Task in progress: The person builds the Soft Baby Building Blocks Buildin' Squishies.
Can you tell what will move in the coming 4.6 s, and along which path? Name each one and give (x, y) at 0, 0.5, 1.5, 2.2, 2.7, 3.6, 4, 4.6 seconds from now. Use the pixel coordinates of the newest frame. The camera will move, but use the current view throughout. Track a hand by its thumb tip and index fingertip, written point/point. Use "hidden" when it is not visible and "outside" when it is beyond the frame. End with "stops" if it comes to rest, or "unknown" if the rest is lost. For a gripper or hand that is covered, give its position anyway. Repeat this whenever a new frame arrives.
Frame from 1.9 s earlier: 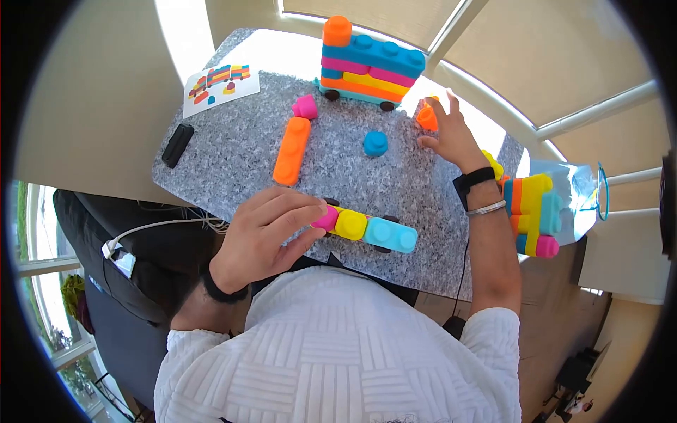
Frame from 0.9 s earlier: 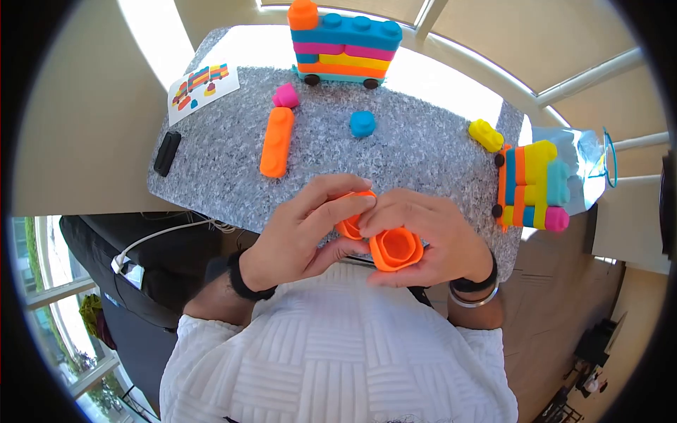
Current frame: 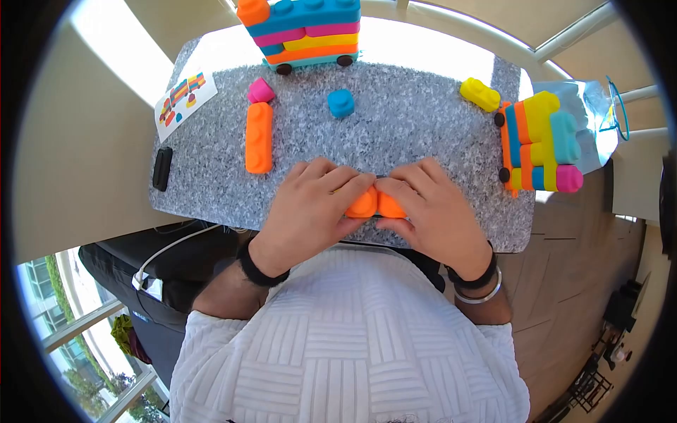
small orange block: (391, 204) (371, 198) (238, 50) stops
small orange block: (362, 203) (339, 198) (212, 64) (212, 61) stops
small block train car with yellow base: (370, 215) (357, 210) (228, 88) (251, 75) stops
tall block wagon with blue top and teal base: (307, 34) (307, 34) (307, 34) (307, 34) (307, 34) (307, 34) (335, 37) (383, 45)
tall block wagon with yellow top and orange base: (537, 146) (537, 146) (537, 146) (538, 143) (535, 129) (509, 116) (467, 73) (482, 88)
yellow two-stud block: (480, 94) (480, 94) (480, 94) (480, 94) (489, 97) (431, 175) stops
left hand: (360, 215)/(370, 176) (332, 205)/(351, 142) (229, 87)/(215, 52) (310, 17)/outside (471, 103)/(479, 87) (327, 8)/outside (322, 34)/(323, 1) (361, 40)/(371, 10)
right hand: (384, 223)/(381, 184) (365, 230)/(356, 162) (414, 201)/(426, 142) (547, 155)/(582, 151) (542, 144)/(571, 144) (524, 142)/(548, 124) (485, 95)/(510, 76) (496, 112)/(520, 92)

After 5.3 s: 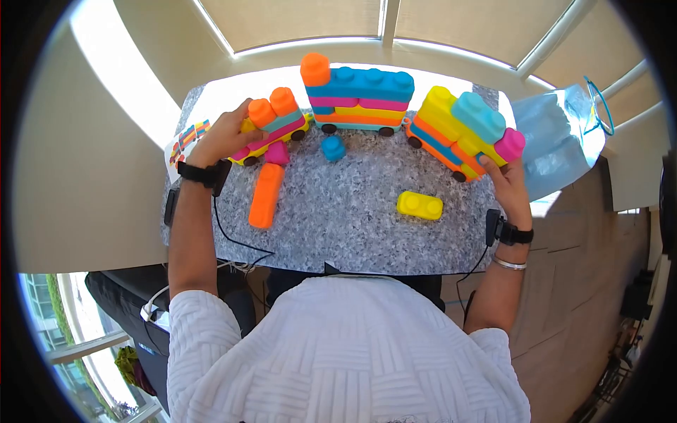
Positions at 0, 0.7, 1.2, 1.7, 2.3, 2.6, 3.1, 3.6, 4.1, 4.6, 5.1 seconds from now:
small block train car with yellow base: (269, 133) (265, 148) stops
yellow two-stud block: (420, 205) (420, 205) (417, 205) (380, 225) (356, 256) (367, 250) (351, 248) (424, 206) (419, 215) stops
small pink block: (277, 153) (277, 153) (288, 161) (324, 196) (350, 243) (360, 242) (365, 247) (439, 213) (432, 231) stops
left hand: (265, 131)/(258, 103) (250, 163)/(225, 139) (298, 194)/(294, 160) (305, 202)/(306, 183) (333, 249)/(349, 229) (348, 252)/(361, 224) (353, 260)/(359, 230) (297, 229)/(292, 194) (271, 222)/(275, 188) (319, 206)/(325, 168) (336, 170)/(343, 154)
right hand: (482, 154)/(489, 132) (490, 185)/(517, 166) (422, 216)/(423, 188) (387, 236)/(382, 197) (356, 263)/(355, 211) (361, 262)/(360, 214) (362, 268)/(361, 227) (423, 222)/(439, 195) (418, 239)/(430, 209) (418, 242)/(431, 215) (416, 244)/(431, 214)

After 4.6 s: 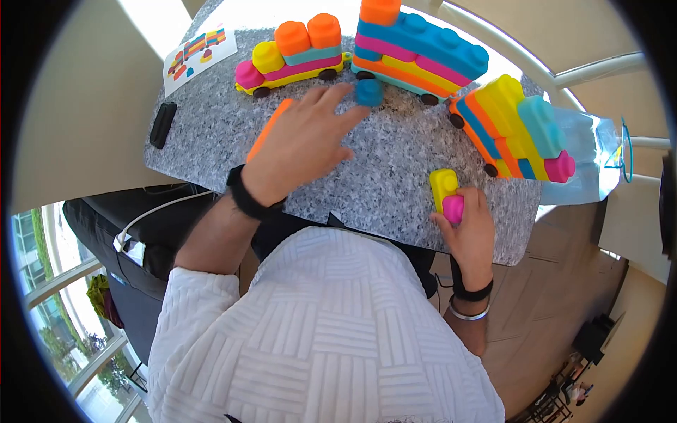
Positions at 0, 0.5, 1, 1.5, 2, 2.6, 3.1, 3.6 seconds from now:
small blue block: (369, 92) (377, 87) (373, 196) stops
long orange block: (269, 128) (269, 128) (269, 128) (266, 131) (285, 136) stops
left hand: (342, 148)/(362, 106) (367, 112)/(380, 96) (352, 197)/(386, 180) (261, 144)/(263, 109) (284, 161)/(287, 122) (336, 288)/(348, 267) (332, 252)/(344, 237) (333, 249)/(345, 235)
right hand: (436, 215)/(458, 191) (433, 215)/(458, 190) (434, 213)/(460, 185) (431, 217)/(460, 188) (450, 261)/(495, 221) (381, 289)/(399, 272) (365, 255)/(378, 250) (367, 257)/(380, 252)

